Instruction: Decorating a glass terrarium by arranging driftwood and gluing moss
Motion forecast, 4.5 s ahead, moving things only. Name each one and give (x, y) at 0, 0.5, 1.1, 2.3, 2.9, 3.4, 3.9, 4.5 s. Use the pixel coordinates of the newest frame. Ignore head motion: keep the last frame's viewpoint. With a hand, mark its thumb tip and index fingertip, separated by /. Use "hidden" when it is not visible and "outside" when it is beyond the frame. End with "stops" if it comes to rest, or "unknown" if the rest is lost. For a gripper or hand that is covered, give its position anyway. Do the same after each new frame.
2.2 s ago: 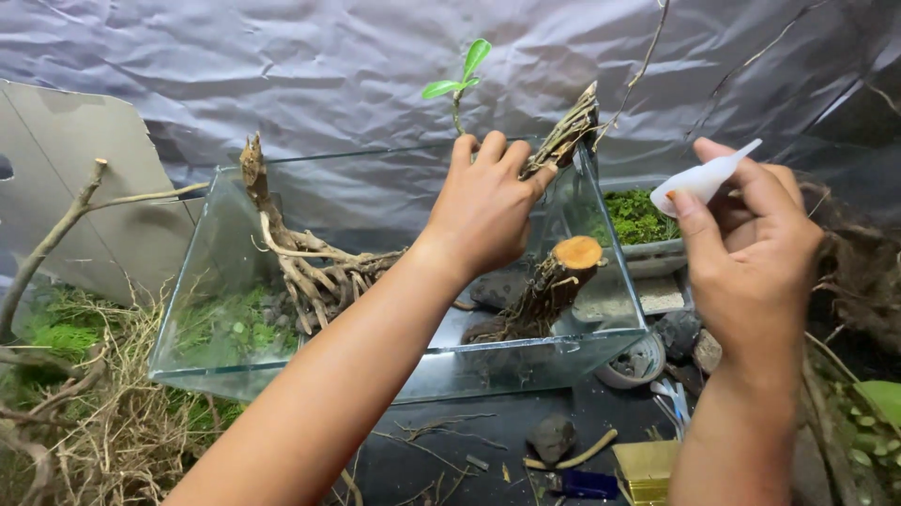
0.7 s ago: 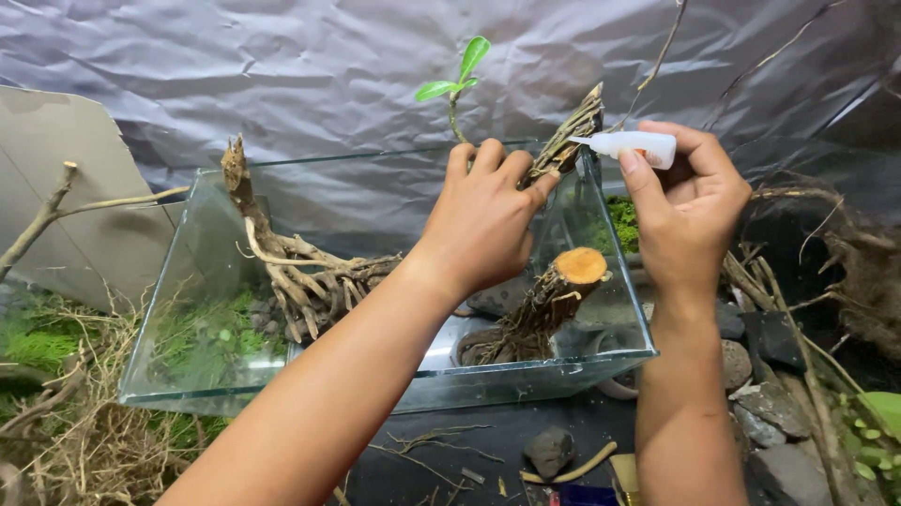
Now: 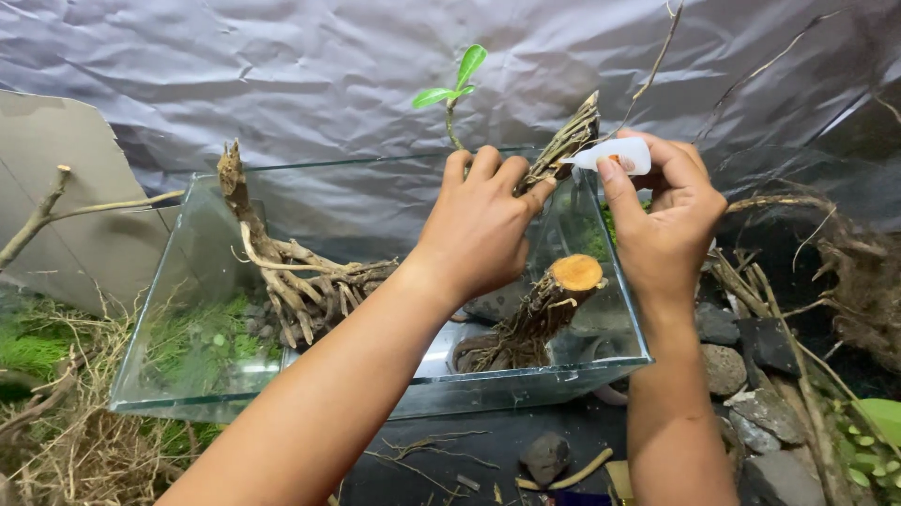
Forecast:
small white glue bottle: (615, 156) (611, 157) (607, 160) (627, 149) (605, 156) (617, 151) (607, 157) (583, 150)
right hand: (607, 159)/(622, 136) (602, 162)/(614, 136) (601, 165)/(606, 142) (614, 163)/(638, 130) (592, 167)/(621, 139) (601, 163)/(632, 132) (593, 166)/(620, 132) (573, 160)/(592, 136)

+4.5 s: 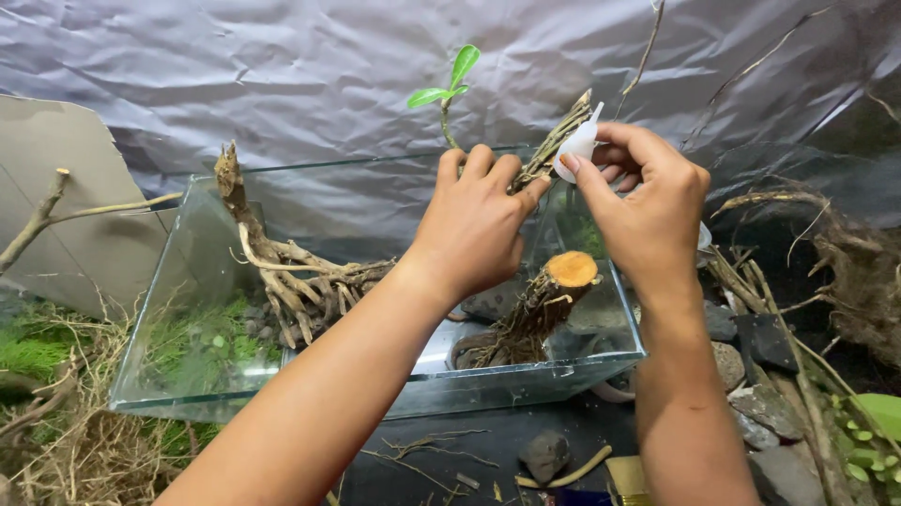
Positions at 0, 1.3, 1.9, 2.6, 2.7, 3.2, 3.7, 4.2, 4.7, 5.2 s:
small white glue bottle: (577, 148) (654, 133) (646, 160) (653, 158) (649, 160) (644, 161) (633, 169) (633, 177) (630, 157) (616, 152)
left hand: (512, 233)/(546, 180) (507, 231)/(545, 180) (508, 232)/(544, 179) (510, 227)/(551, 174) (509, 225)/(555, 170) (506, 226)/(552, 171) (509, 224)/(554, 172) (527, 233)/(575, 186) stops
right hand: (567, 158)/(586, 134) (639, 137)/(677, 113) (638, 166)/(671, 146) (645, 166)/(678, 145) (642, 167)/(674, 145) (633, 169)/(663, 146) (627, 180)/(639, 148) (623, 183)/(625, 150) (624, 160)/(629, 137) (607, 158)/(604, 125)

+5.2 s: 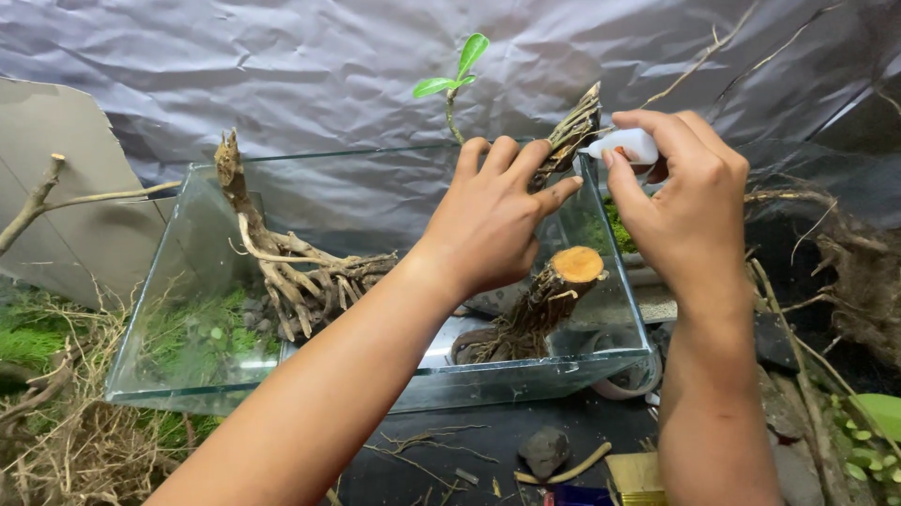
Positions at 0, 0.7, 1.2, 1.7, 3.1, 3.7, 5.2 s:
small white glue bottle: (625, 146) (625, 146) (617, 143) (613, 141) (639, 162) (650, 161) (657, 163)
left hand: (530, 230)/(578, 181) (529, 227)/(578, 181) (529, 228)/(578, 181) (529, 227)/(578, 181) (524, 231)/(577, 184) (516, 222)/(563, 166) (515, 210)/(564, 160)
right hand: (616, 152)/(613, 118) (615, 154)/(610, 121) (612, 152)/(601, 115) (608, 149)/(596, 113) (624, 174)/(649, 136) (635, 172)/(661, 136) (641, 174)/(672, 136)

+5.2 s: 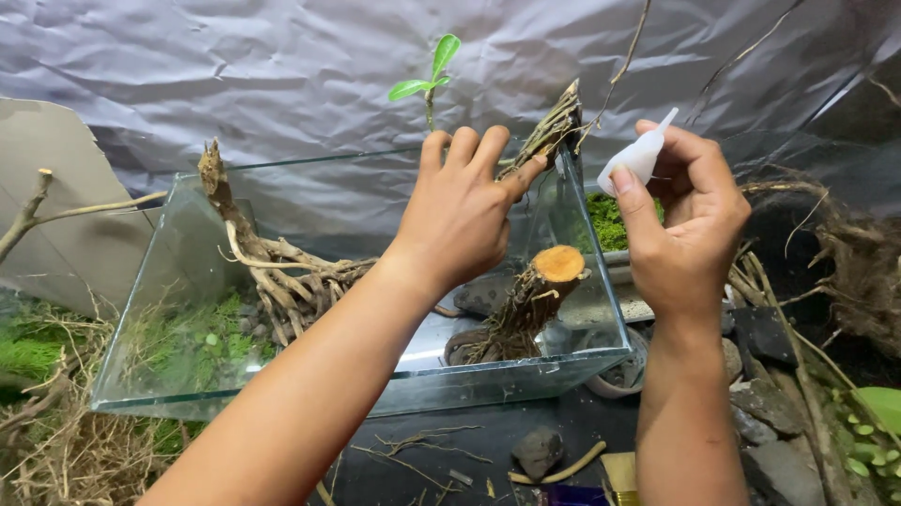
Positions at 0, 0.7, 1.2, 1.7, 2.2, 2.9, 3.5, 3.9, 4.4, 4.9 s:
small white glue bottle: (633, 159) (651, 155) (651, 157) (651, 157) (649, 157) (640, 161) (618, 168) (599, 146) (573, 136) (568, 134)
left hand: (498, 210)/(545, 157) (493, 208)/(541, 157) (498, 215)/(542, 167) (518, 239)/(521, 229) (504, 224)/(497, 234) (493, 183)/(480, 197) (512, 195)/(510, 186) (511, 208)/(533, 186) (510, 212)/(527, 192) (508, 213)/(523, 195)
right hand: (618, 170)/(648, 131) (634, 165)/(665, 129) (635, 165)/(666, 132) (636, 165)/(667, 128) (632, 167)/(661, 130) (625, 167)/(635, 126) (601, 175)/(623, 146) (584, 153)/(597, 116) (559, 143)/(560, 98) (557, 144)/(553, 97)

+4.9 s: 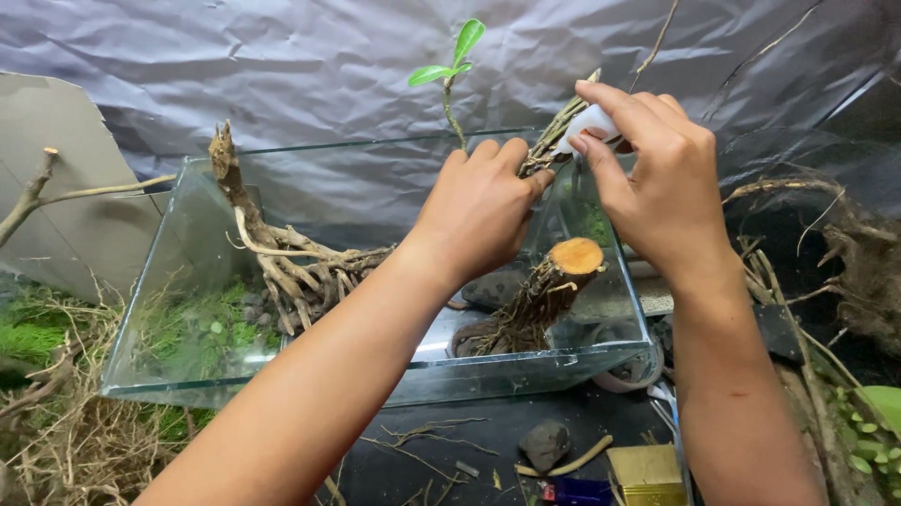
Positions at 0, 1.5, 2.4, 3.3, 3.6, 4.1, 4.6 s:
small white glue bottle: (591, 125) (586, 127) (664, 145) (650, 149) (645, 149) (634, 146) (628, 152)
left hand: (522, 205)/(538, 187) (521, 209)/(541, 184) (517, 191)/(527, 180) (518, 188)/(534, 181) (515, 190)/(533, 180) (516, 196)/(539, 172) (518, 201)/(542, 168)
right hand: (579, 134)/(577, 86) (574, 137)/(570, 96) (657, 158)/(678, 108) (643, 164)/(662, 114) (639, 162)/(658, 116) (627, 160)/(656, 118) (618, 163)/(642, 114)

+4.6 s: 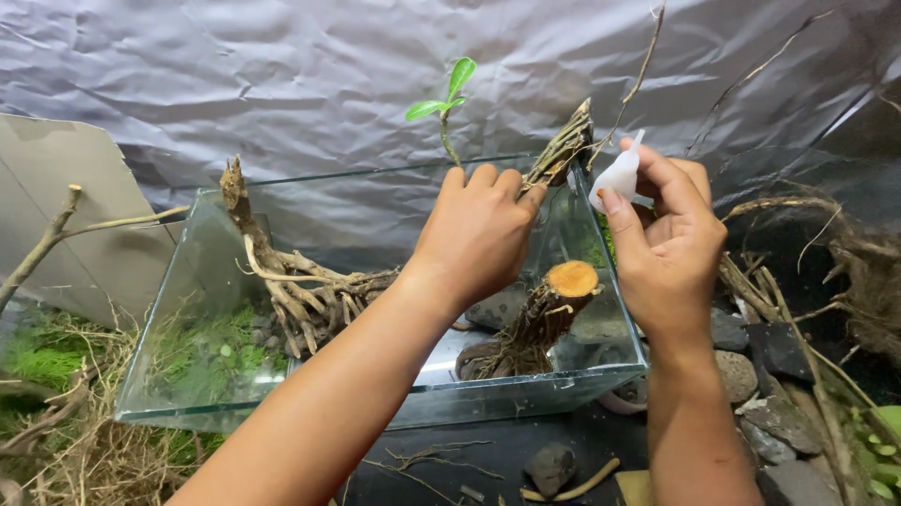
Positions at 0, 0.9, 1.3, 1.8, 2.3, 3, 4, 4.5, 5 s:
left hand: (516, 225)/(538, 193) (471, 197)/(480, 193) (513, 226)/(526, 215) (511, 229)/(538, 195) (513, 227)/(539, 194) (509, 228)/(535, 201) (535, 238)/(536, 246) (537, 243)/(536, 261) (540, 242)/(538, 260)

